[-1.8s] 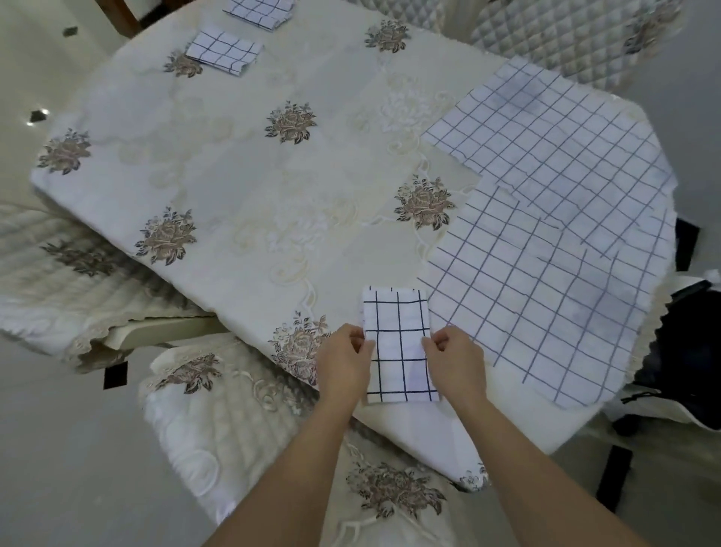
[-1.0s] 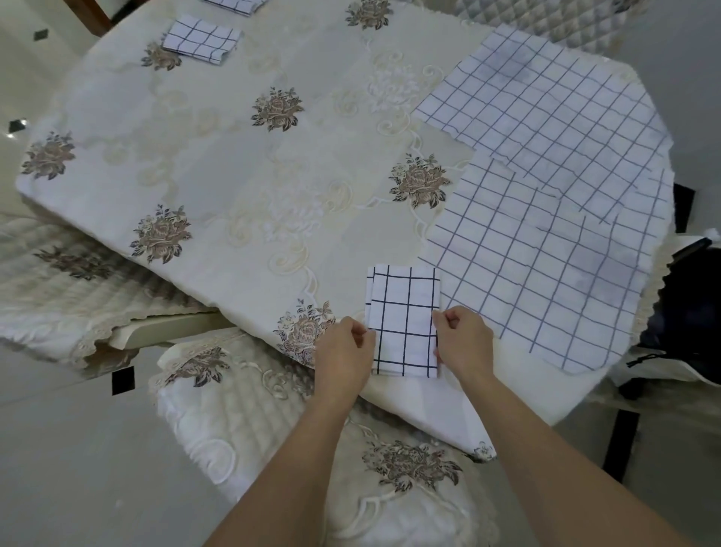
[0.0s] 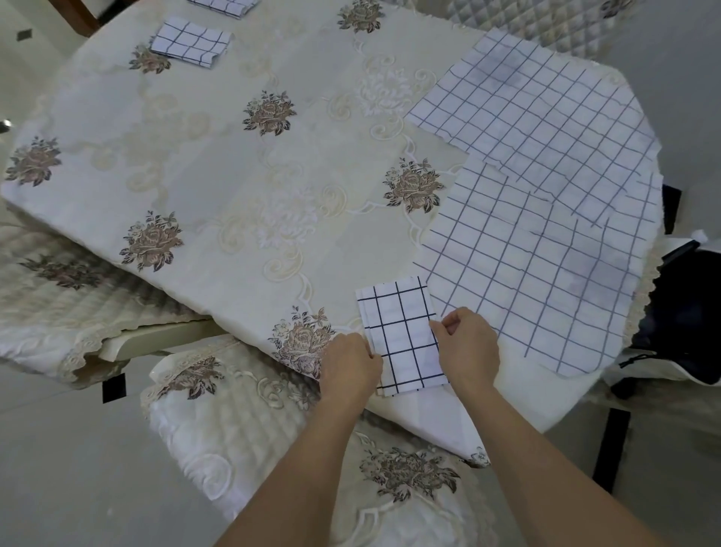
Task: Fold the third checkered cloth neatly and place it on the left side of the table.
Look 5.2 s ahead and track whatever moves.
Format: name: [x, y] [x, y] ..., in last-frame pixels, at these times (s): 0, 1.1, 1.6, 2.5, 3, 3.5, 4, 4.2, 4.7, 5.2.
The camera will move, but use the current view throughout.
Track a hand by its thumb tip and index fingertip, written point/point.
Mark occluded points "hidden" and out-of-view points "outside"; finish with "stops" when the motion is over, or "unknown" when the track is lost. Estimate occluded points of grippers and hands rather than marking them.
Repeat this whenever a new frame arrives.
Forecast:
white checkered cloth: [401, 336] [404, 335] [402, 337] [405, 331] [379, 303] [220, 349] outside outside outside outside
left hand: [373, 353]/[366, 358] [397, 326]/[375, 287] [366, 340]/[361, 349] [377, 327]/[372, 337] [336, 296]/[344, 299] [165, 369]/[176, 373] outside outside outside outside
right hand: [438, 321]/[445, 327] [397, 358]/[422, 309] [442, 325]/[449, 327] [432, 323]/[429, 326] [417, 295]/[405, 305] [258, 313]/[259, 335] outside outside outside outside

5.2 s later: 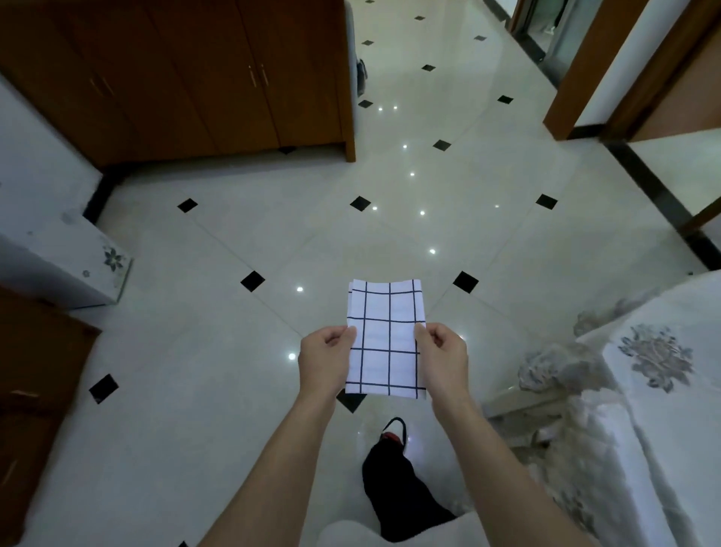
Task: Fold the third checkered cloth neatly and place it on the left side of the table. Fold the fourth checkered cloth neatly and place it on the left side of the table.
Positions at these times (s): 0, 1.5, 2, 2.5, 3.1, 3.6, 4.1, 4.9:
white checkered cloth: [386, 338] [689, 131] outside outside outside outside outside outside
left hand: [351, 331]/[355, 334] [667, 140]/[668, 139] outside outside outside outside outside outside
right hand: [421, 330]/[413, 343] [699, 177]/[678, 181] outside outside outside outside outside outside

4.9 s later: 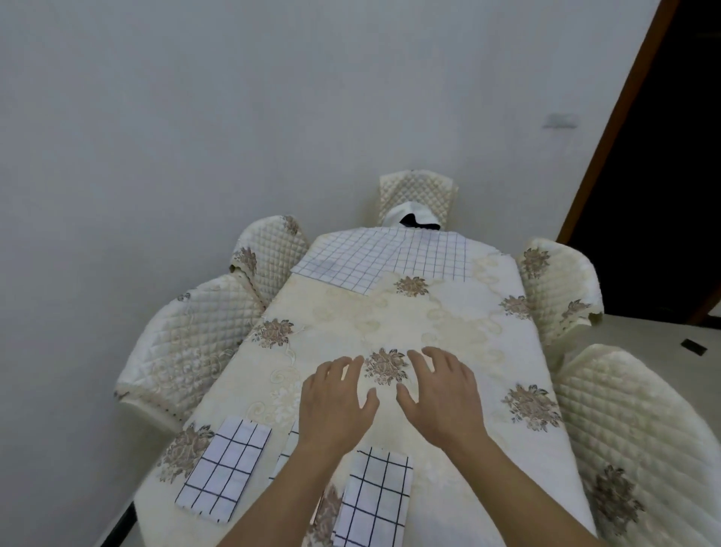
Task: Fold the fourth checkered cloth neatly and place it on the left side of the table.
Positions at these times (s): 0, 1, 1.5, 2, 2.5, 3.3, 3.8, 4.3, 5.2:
left hand: [372, 391]/[359, 364] outside outside outside [46, 307]/[49, 295] [162, 242]/[170, 233] [223, 210]/[229, 204] [272, 188]/[277, 182] [324, 227]/[338, 229]
right hand: [402, 389]/[413, 363] outside/[71, 510] outside outside [80, 310]/[100, 293] [175, 237]/[189, 233] [233, 211]/[246, 209] [278, 194]/[290, 191] [321, 235]/[333, 237]

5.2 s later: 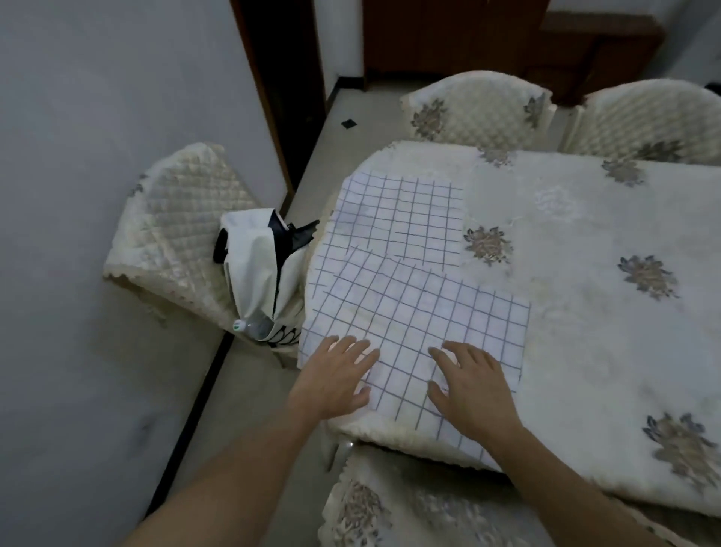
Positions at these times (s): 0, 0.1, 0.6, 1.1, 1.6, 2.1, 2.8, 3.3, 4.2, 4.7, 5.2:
white checkered cloth: [415, 344] [415, 344] [410, 341] [410, 342] [442, 361] [459, 362] [439, 370] [443, 340] [444, 336] [441, 347] [448, 341]
left hand: [368, 393]/[371, 357] [371, 404]/[378, 369] [367, 418]/[378, 384] [356, 413]/[376, 393] [340, 425]/[374, 400] [363, 424]/[390, 404] [369, 362]/[380, 353] [370, 306]/[373, 308] [414, 374]/[414, 336] [406, 379]/[406, 343] [419, 355]/[415, 324]
right hand: [431, 387]/[435, 356] [429, 401]/[434, 368] [401, 452]/[410, 395] [424, 433]/[415, 409] [495, 455]/[479, 425] [527, 450]/[512, 429] [525, 407]/[518, 399] [497, 311]/[487, 310] [477, 382]/[497, 343] [492, 398]/[509, 356] [486, 352]/[497, 327]

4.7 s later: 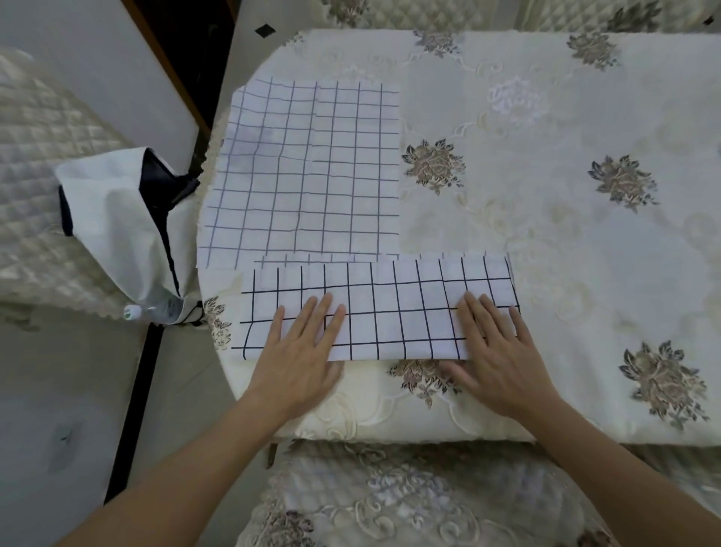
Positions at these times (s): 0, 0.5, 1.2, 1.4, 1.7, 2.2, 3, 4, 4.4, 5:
white checkered cloth: [381, 309] [389, 301] [390, 297] [390, 297] [387, 297] [383, 297] [384, 297] [393, 296] [418, 313] [428, 317]
left hand: [339, 358]/[336, 309] [353, 324]/[346, 283] [334, 323]/[322, 284] [335, 322]/[320, 280] [385, 311]/[380, 268] [305, 306]/[289, 266] [328, 306]/[314, 260] [475, 309]/[504, 291] [506, 309]/[535, 300] [527, 310]/[545, 301]
right hand: [449, 361]/[466, 306] [438, 306]/[450, 271] [438, 299]/[449, 260] [439, 297]/[451, 258] [383, 302]/[393, 265] [449, 299]/[471, 260] [454, 298]/[482, 257] [533, 336]/[548, 323] [525, 314]/[540, 318] [537, 315]/[554, 322]

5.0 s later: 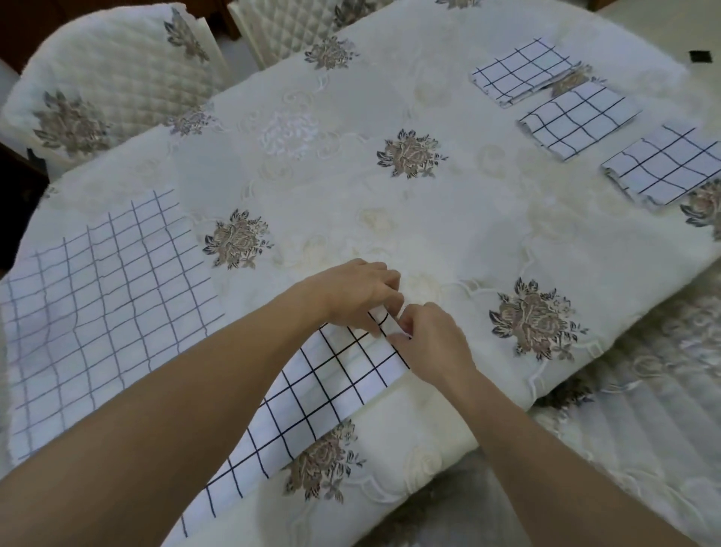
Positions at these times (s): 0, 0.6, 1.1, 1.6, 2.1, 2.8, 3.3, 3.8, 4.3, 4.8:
white checkered cloth: [287, 412] [338, 379] [260, 442] [268, 426] [268, 425] [282, 419] [284, 421] [282, 424] [280, 413] [278, 419]
left hand: [381, 335]/[395, 314] [429, 272]/[429, 268] [273, 387]/[290, 380] [209, 431]/[217, 428] [197, 436]/[216, 421] [311, 452]/[286, 402] [353, 453]/[329, 387] [349, 429]/[337, 377] [342, 384]/[334, 340] [302, 402]/[269, 360]
right hand: [392, 335]/[405, 336] [447, 289]/[485, 304] [317, 428]/[316, 423] [229, 494]/[239, 465] [223, 504]/[242, 476] [308, 410]/[314, 346] [381, 434]/[372, 367] [367, 422]/[366, 369] [380, 450]/[370, 389] [275, 414]/[281, 355]

